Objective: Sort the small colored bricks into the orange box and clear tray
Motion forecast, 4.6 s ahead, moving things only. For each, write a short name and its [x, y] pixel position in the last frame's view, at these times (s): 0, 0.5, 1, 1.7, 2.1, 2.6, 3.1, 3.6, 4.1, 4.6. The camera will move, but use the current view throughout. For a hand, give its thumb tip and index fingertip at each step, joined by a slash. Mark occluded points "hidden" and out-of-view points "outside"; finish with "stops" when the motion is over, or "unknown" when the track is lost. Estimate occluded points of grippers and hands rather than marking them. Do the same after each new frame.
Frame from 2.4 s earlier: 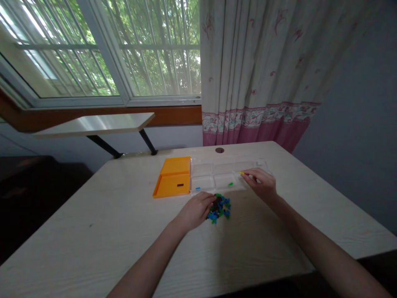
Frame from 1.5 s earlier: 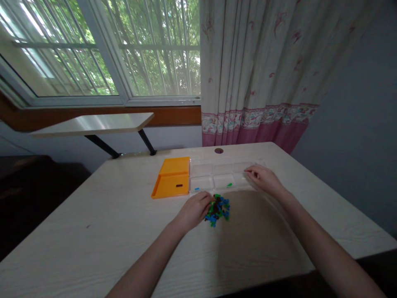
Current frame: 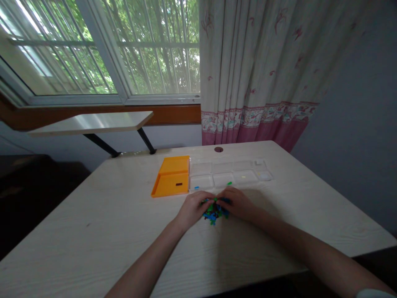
short green brick: [215, 200] [216, 198] [236, 174] [235, 176] [231, 178] stops
pale yellow brick: hidden hidden hidden hidden hidden hidden [214, 201] [226, 184] [239, 173] [240, 172]
left hand: [212, 201]/[215, 199] [211, 201]/[214, 199] [195, 202]/[198, 203] [201, 201]/[201, 205] [201, 201]/[201, 202] [210, 200]/[208, 202] [215, 203]/[214, 205] [208, 203]/[207, 205] [207, 219]/[206, 216] [205, 216]/[207, 217]
right hand: [218, 203]/[216, 201] [220, 198]/[218, 197] [239, 177]/[237, 175] [238, 178]/[235, 175] [234, 179]/[233, 177] [219, 201]/[215, 197] [218, 203]/[217, 203] [230, 187]/[228, 187] [241, 176]/[239, 176] [243, 175]/[241, 174]

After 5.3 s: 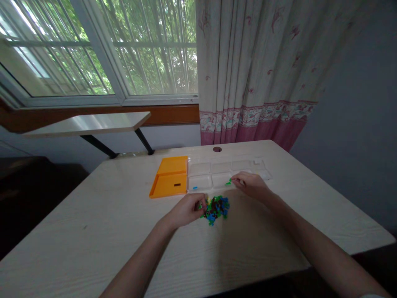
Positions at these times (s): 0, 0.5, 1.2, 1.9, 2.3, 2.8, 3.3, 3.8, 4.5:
small blue brick: hidden hidden [213, 200] [203, 188] [198, 183] [193, 180] [191, 179] stops
left hand: [201, 211]/[204, 212] [205, 209]/[209, 211] [208, 206]/[211, 204] [200, 191]/[201, 191] [196, 188]/[197, 186] [191, 185]/[191, 182] [207, 200]/[210, 197] [214, 206]/[215, 202] [213, 204]/[216, 199]
right hand: [234, 181]/[232, 181] [215, 209]/[214, 206] [216, 204]/[214, 203] [226, 196]/[225, 197] [227, 202]/[225, 200] [227, 199]/[226, 199] [222, 198]/[223, 200] [218, 199]/[218, 204] [217, 200]/[217, 204]

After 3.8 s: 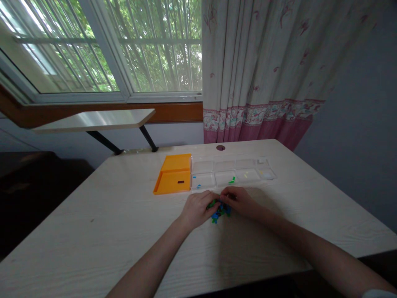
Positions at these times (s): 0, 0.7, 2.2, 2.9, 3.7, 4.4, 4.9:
small blue brick: hidden [219, 197] [197, 179] [196, 183] stops
dark brown brick: hidden hidden hidden hidden [219, 197] [214, 190] [205, 181]
left hand: [218, 204]/[218, 200] [217, 202]/[219, 197] [197, 182]/[197, 178] [218, 204]/[220, 197] [217, 200]/[220, 196] [210, 194]/[213, 190] [202, 187]/[203, 182]
right hand: [221, 197]/[221, 202] [221, 198]/[220, 202] [227, 204]/[223, 200] [223, 200]/[222, 200] [223, 197]/[221, 199] [226, 194]/[224, 195] [225, 202]/[218, 195]

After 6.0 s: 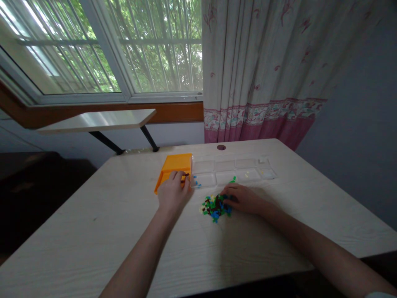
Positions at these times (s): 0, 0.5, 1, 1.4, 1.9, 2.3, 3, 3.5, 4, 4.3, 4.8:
long green brick: hidden hidden [220, 196] [219, 196] [219, 197] [229, 182] [234, 176] [235, 174] [229, 178] stops
left hand: [187, 178]/[185, 176] [197, 186]/[198, 185] [215, 203]/[219, 200] [214, 202]/[216, 201] [214, 201]/[216, 200] [209, 195]/[212, 196] [196, 199]/[200, 197] [197, 200]/[201, 198] [197, 199]/[201, 199] [198, 199]/[201, 200] [213, 197]/[212, 200]
right hand: [225, 202]/[221, 198] [225, 201]/[225, 199] [227, 201]/[225, 199] [225, 203]/[222, 198] [223, 200]/[222, 198] [231, 185]/[229, 182] [237, 179]/[235, 176] [237, 176]/[235, 173] [235, 178]/[232, 177] [225, 193]/[222, 193] [216, 200]/[214, 198]

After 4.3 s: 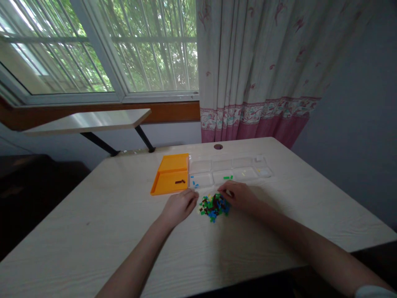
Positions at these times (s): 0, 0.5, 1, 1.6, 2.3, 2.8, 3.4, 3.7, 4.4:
pale yellow brick: hidden hidden hidden [211, 196] [231, 177] [228, 179] [228, 180] [238, 171] hidden
left hand: [196, 199]/[199, 200] [210, 196]/[209, 200] [212, 199]/[212, 200] [211, 198]/[211, 200] [195, 198]/[199, 197] [197, 202]/[202, 200] stops
right hand: [223, 193]/[220, 193] [213, 200]/[212, 197] [213, 201]/[212, 199] [213, 199]/[212, 197] [232, 178]/[231, 178] [230, 180]/[228, 181] [230, 181]/[228, 181] [240, 173]/[237, 173] [238, 176]/[236, 176]

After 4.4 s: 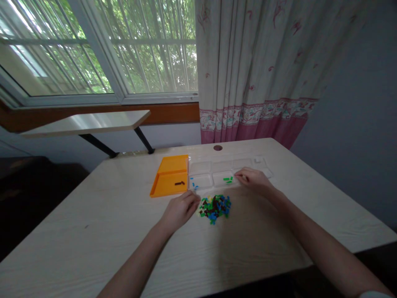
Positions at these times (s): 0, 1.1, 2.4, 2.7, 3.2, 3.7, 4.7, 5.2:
pale yellow brick: hidden [211, 204] [233, 177] [247, 169] hidden hidden hidden hidden
pale yellow brick: hidden hidden hidden hidden hidden hidden [211, 204] [232, 177]
left hand: [197, 203]/[200, 203] [207, 206]/[208, 206] [198, 203]/[203, 199] [197, 204]/[205, 199] [197, 202]/[202, 201] [200, 201]/[202, 202] [208, 206]/[210, 206] [195, 209]/[197, 209]
right hand: [238, 177]/[236, 177] [213, 207]/[212, 204] [236, 180]/[234, 178] [249, 171]/[248, 170] [249, 170]/[246, 171] [220, 204]/[216, 203] [214, 207]/[212, 205] [233, 181]/[232, 180]

